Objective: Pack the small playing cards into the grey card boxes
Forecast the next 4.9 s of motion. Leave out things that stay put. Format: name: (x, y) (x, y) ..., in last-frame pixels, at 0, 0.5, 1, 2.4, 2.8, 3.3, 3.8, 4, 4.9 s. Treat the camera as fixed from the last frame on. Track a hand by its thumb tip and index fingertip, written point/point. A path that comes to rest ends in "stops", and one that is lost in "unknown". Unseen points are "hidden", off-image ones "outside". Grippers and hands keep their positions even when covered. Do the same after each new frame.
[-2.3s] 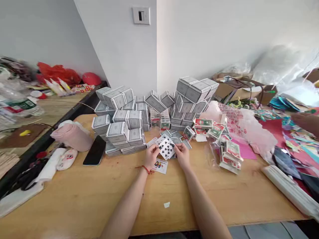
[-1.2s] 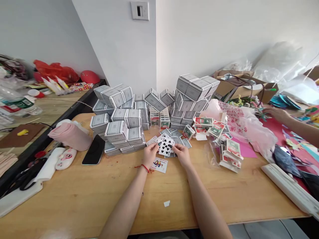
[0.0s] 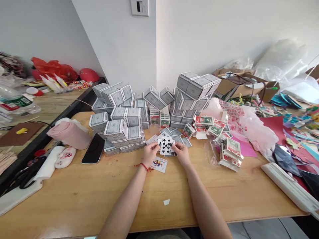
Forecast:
left hand: (161, 146)/(162, 145) (160, 146)/(162, 146) (160, 147)/(162, 149) (164, 147)/(164, 146) (162, 144)/(160, 149) (159, 144)/(158, 153) (157, 144)/(159, 148) (158, 145)/(160, 148) (162, 148)/(163, 147)
right hand: (172, 145)/(171, 147) (171, 146)/(172, 150) (173, 146)/(176, 152) (171, 147)/(175, 153) (168, 148)/(172, 152) (166, 150)/(174, 154) (169, 149)/(172, 155) (167, 149)/(171, 155) (168, 147)/(165, 145)

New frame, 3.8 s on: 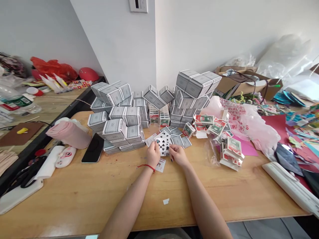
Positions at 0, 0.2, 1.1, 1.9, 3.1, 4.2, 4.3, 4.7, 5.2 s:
left hand: (157, 144)/(159, 148) (158, 144)/(159, 147) (161, 147)/(162, 147) (155, 146)/(158, 147) (160, 146)/(160, 150) (160, 145)/(158, 141) (160, 144)/(159, 141) stops
right hand: (168, 148)/(171, 154) (167, 148)/(170, 154) (167, 147)/(165, 145) (165, 149)/(162, 149) (168, 145)/(165, 145) (169, 146)/(169, 139) stops

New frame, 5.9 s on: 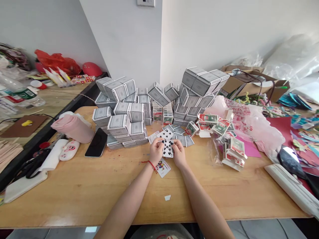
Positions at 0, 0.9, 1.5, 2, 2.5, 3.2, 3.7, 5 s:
spades playing card: (168, 151) (167, 154) (170, 153) (170, 155) (171, 153) (171, 160) stops
right hand: (172, 145)/(171, 144) (170, 144)/(169, 145) (169, 144)/(170, 146) (168, 145)/(168, 146) (176, 142)/(177, 142) (166, 148)/(167, 142) (169, 144)/(168, 143) (170, 144)/(170, 142)

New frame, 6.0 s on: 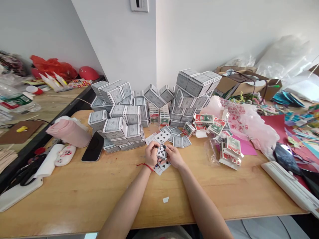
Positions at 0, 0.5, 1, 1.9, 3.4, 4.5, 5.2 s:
black-suit playing card with grey back: (162, 152) (163, 150) (162, 150) (161, 148) (165, 148) (170, 143) (169, 145)
left hand: (156, 148)/(159, 148) (164, 146)/(164, 146) (160, 144)/(161, 147) (159, 142)/(161, 139) (161, 145)/(165, 141) (162, 146)/(160, 145) (165, 152)/(164, 154)
right hand: (164, 147)/(162, 149) (165, 147)/(162, 147) (164, 148)/(160, 148) (163, 147)/(163, 148) (169, 145)/(168, 145) (175, 141)/(171, 140) (172, 143)/(169, 140)

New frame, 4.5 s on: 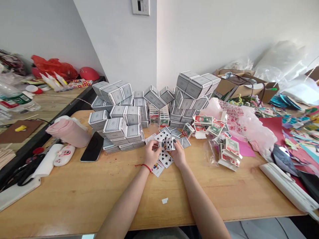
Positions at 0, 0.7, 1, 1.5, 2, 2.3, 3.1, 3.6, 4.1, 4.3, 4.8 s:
left hand: (161, 147)/(159, 146) (165, 153)/(163, 154) (164, 155)/(164, 158) (163, 155)/(162, 158) (163, 155)/(162, 158) (162, 155)/(161, 157) (162, 154)/(162, 157) (162, 155)/(162, 157) (163, 155)/(163, 158) stops
right hand: (174, 142)/(171, 141) (171, 144)/(169, 140) (169, 145)/(168, 142) (167, 146)/(167, 141) (167, 146)/(168, 141) (167, 146)/(168, 141) (166, 147)/(167, 142) stops

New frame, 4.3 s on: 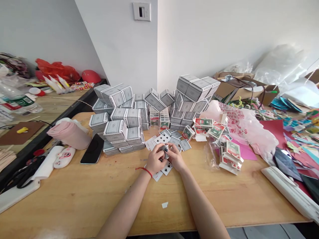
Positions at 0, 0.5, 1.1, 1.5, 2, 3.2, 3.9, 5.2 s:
joker playing card: (157, 175) (157, 175) (155, 175) (150, 175) stops
left hand: (164, 158)/(163, 161) (164, 160)/(163, 163) (163, 150)/(162, 154) (163, 150)/(161, 153) (162, 150)/(160, 143) (166, 156)/(165, 142) (161, 153)/(163, 142) (159, 153)/(163, 143)
right hand: (167, 151)/(167, 145) (167, 151)/(172, 145) (164, 153)/(174, 141) (164, 152)/(172, 142) (166, 150)/(171, 141) (170, 150)/(169, 140) (168, 147)/(164, 145) (167, 149)/(165, 146)

